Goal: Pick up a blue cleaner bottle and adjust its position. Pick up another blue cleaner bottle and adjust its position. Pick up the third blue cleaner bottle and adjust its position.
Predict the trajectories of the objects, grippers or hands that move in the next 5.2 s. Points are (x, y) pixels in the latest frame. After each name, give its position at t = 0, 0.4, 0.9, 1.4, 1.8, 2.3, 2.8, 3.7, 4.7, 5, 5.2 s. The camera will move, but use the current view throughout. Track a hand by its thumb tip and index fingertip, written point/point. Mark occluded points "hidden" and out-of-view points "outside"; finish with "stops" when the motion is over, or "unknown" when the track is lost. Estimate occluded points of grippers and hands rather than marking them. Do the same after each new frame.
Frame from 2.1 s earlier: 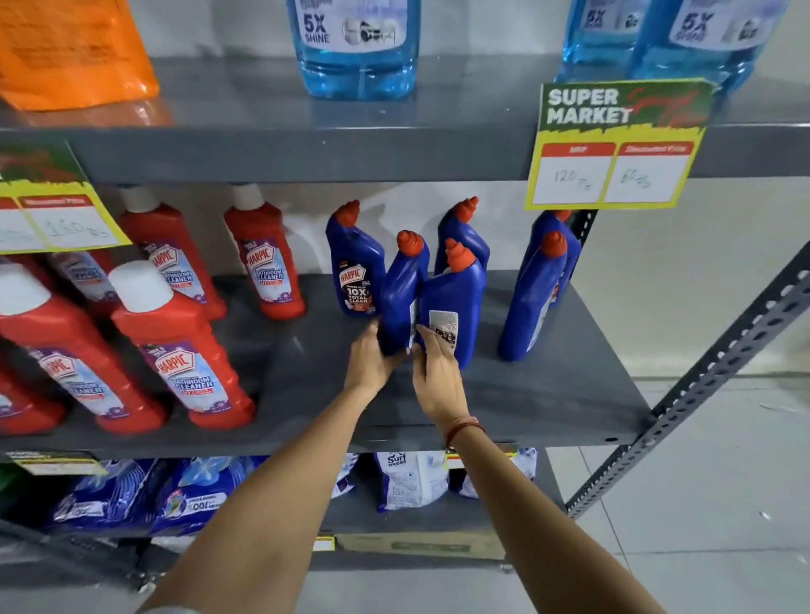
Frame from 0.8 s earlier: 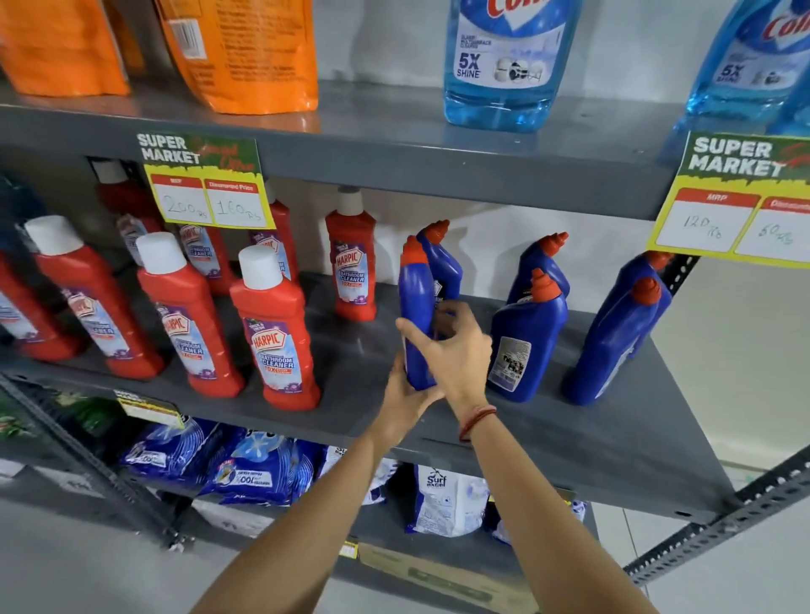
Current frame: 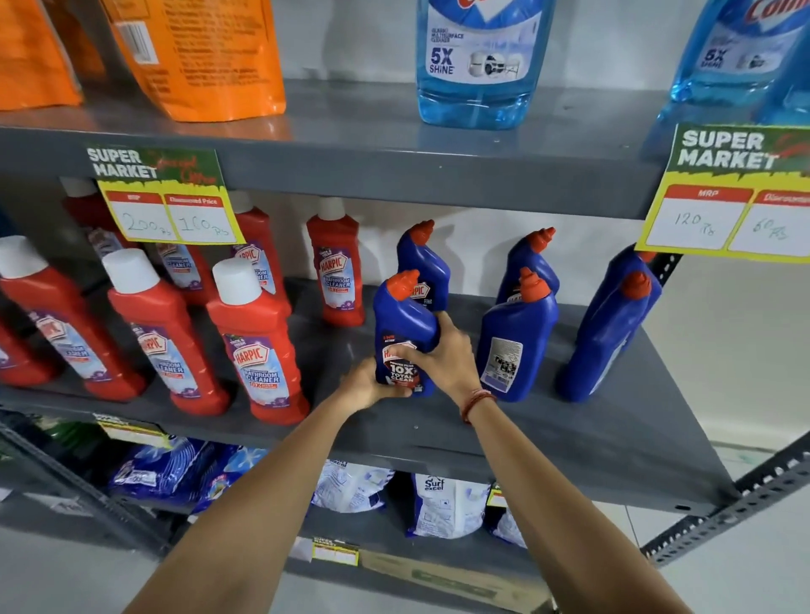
blue Harpic cleaner bottle: (604, 339) (604, 339) (604, 339) (604, 339) (604, 339) (604, 339) (604, 339) (646, 329) (667, 344) (658, 353) (659, 354)
left hand: (421, 394)/(403, 369) (408, 387)/(377, 357) (511, 408)/(491, 361) (530, 406)/(521, 378) (531, 400)/(513, 375) (496, 412)/(483, 386) (592, 422)/(572, 378) (647, 391)/(619, 363) (629, 377)/(646, 379) (632, 413)/(607, 385) (637, 417)/(620, 397)
right hand: (392, 350)/(422, 324) (477, 334)/(505, 328) (498, 343)/(519, 342) (521, 341)/(541, 315) (511, 345)/(543, 321) (514, 372)/(537, 349) (615, 370)/(644, 345) (630, 330)/(653, 311) (629, 363)/(681, 344) (622, 372)/(675, 353) (634, 381)/(665, 367)

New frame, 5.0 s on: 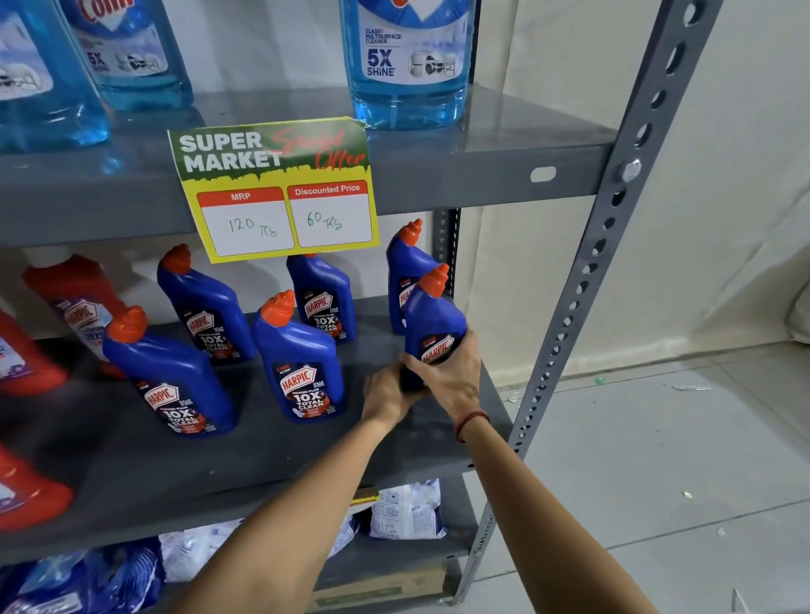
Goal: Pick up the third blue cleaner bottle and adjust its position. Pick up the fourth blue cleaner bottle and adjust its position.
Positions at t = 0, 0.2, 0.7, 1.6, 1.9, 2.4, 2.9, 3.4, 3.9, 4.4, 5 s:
blue Harpic cleaner bottle: (299, 361) (299, 361) (299, 361) (299, 361) (299, 361) (302, 358) (320, 386) (324, 390) (327, 395) stops
blue Harpic cleaner bottle: (434, 329) (433, 330) (439, 359) (444, 382) stops
left hand: (429, 390)/(411, 368) (430, 393)/(419, 377) (428, 422)/(414, 408) (424, 451)/(415, 421) (329, 447)/(329, 427) (307, 422)/(289, 389) (308, 450)/(297, 421) (310, 459)/(298, 426) (310, 464)/(302, 429) (164, 444)/(165, 432) (175, 439)/(167, 417)
right hand: (401, 357)/(448, 325) (413, 362)/(446, 340) (463, 389)/(467, 377) (472, 426)/(470, 414) (372, 477)/(370, 460) (305, 384)/(323, 369) (326, 432)/(345, 410) (330, 440)/(350, 415) (331, 445)/(349, 419) (213, 471)/(228, 449) (192, 432)/(220, 405)

